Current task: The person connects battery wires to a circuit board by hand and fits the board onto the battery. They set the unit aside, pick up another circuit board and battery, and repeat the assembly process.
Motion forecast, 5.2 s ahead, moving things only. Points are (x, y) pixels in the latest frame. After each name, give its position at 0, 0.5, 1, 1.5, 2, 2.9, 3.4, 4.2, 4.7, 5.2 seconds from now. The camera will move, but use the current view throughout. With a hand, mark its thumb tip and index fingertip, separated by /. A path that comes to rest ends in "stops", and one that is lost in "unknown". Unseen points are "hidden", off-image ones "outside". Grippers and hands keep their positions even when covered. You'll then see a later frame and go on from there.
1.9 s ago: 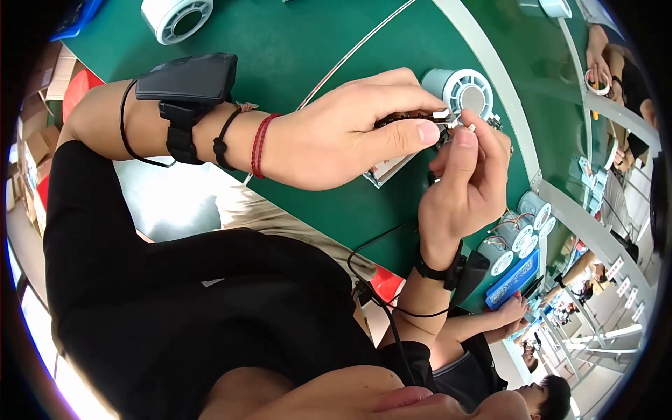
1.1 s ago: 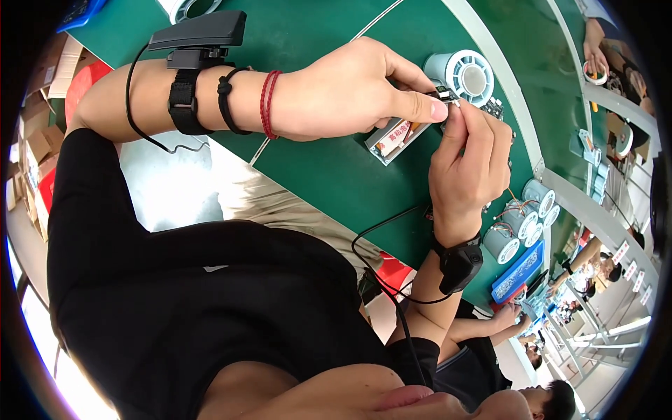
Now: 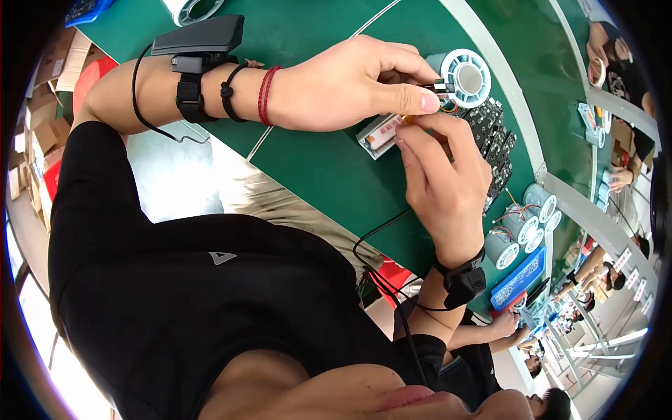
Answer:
narrow black circuit board: (414, 89) (416, 87) (412, 98) (398, 90) (414, 105) (397, 88) (397, 94) (396, 86) (398, 83) (400, 94)
left hand: (428, 105)/(437, 94) (417, 109)/(452, 81) (414, 125)/(449, 96) (390, 105)/(430, 78) (406, 122)/(447, 93) (398, 110)/(432, 84) (395, 113)/(431, 91) (403, 112)/(432, 89) (404, 108)/(430, 89) (393, 114)/(438, 99)
right hand: (408, 145)/(402, 127) (455, 114)/(467, 100) (443, 120)/(450, 111) (435, 111)/(433, 96) (438, 143)/(448, 111) (433, 133)/(433, 107) (432, 133)/(433, 110) (432, 123)/(431, 112) (436, 116)/(439, 107) (427, 117)/(424, 112)

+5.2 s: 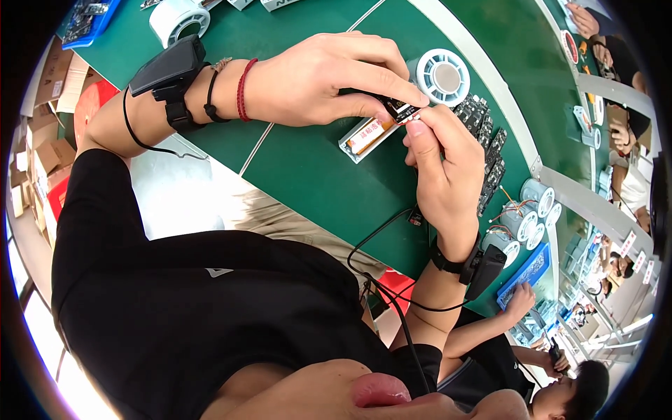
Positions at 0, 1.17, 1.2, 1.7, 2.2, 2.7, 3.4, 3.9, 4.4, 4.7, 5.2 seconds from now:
narrow black circuit board: (382, 101) (381, 103) (381, 100) (388, 109) (381, 97) (392, 110) (401, 122) (401, 124) (394, 128) (392, 120) (399, 107)
left hand: (377, 121)/(419, 101) (360, 113)/(412, 118) (358, 113)/(412, 117) (385, 128)/(414, 104) (387, 116)/(389, 104) (394, 119)/(389, 100) (420, 102)/(406, 105) (401, 154)/(389, 117) (391, 168)/(400, 122) (390, 164)/(389, 117) (390, 162)/(389, 130)
right hand: (411, 121)/(409, 116) (404, 135)/(399, 124) (402, 135)/(399, 122) (404, 131)/(411, 111) (415, 128)/(420, 109) (415, 118)/(417, 110) (432, 102)/(433, 97) (426, 105)/(427, 98) (419, 95)/(419, 103) (415, 98)/(413, 103) (415, 86)/(412, 95)

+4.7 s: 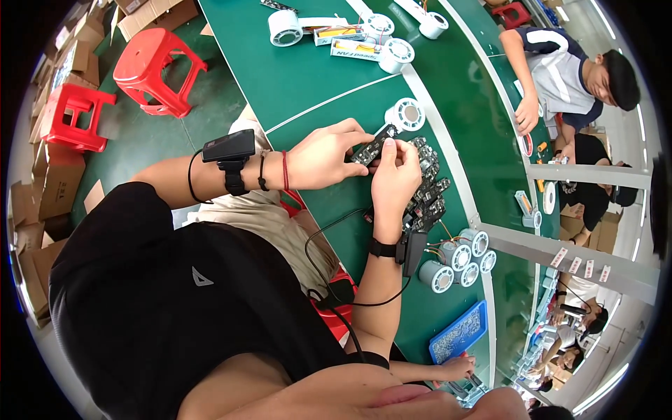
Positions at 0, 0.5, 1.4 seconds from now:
narrow black circuit board: (374, 148) (380, 141) (451, 96)
light blue handheld fan body with battery: (386, 135) (391, 127) (460, 88)
left hand: (364, 175)/(373, 143) (364, 173)/(371, 150) (457, 114)/(455, 109)
right hand: (392, 139)/(390, 146) (395, 133)/(391, 141) (395, 154)/(403, 149)

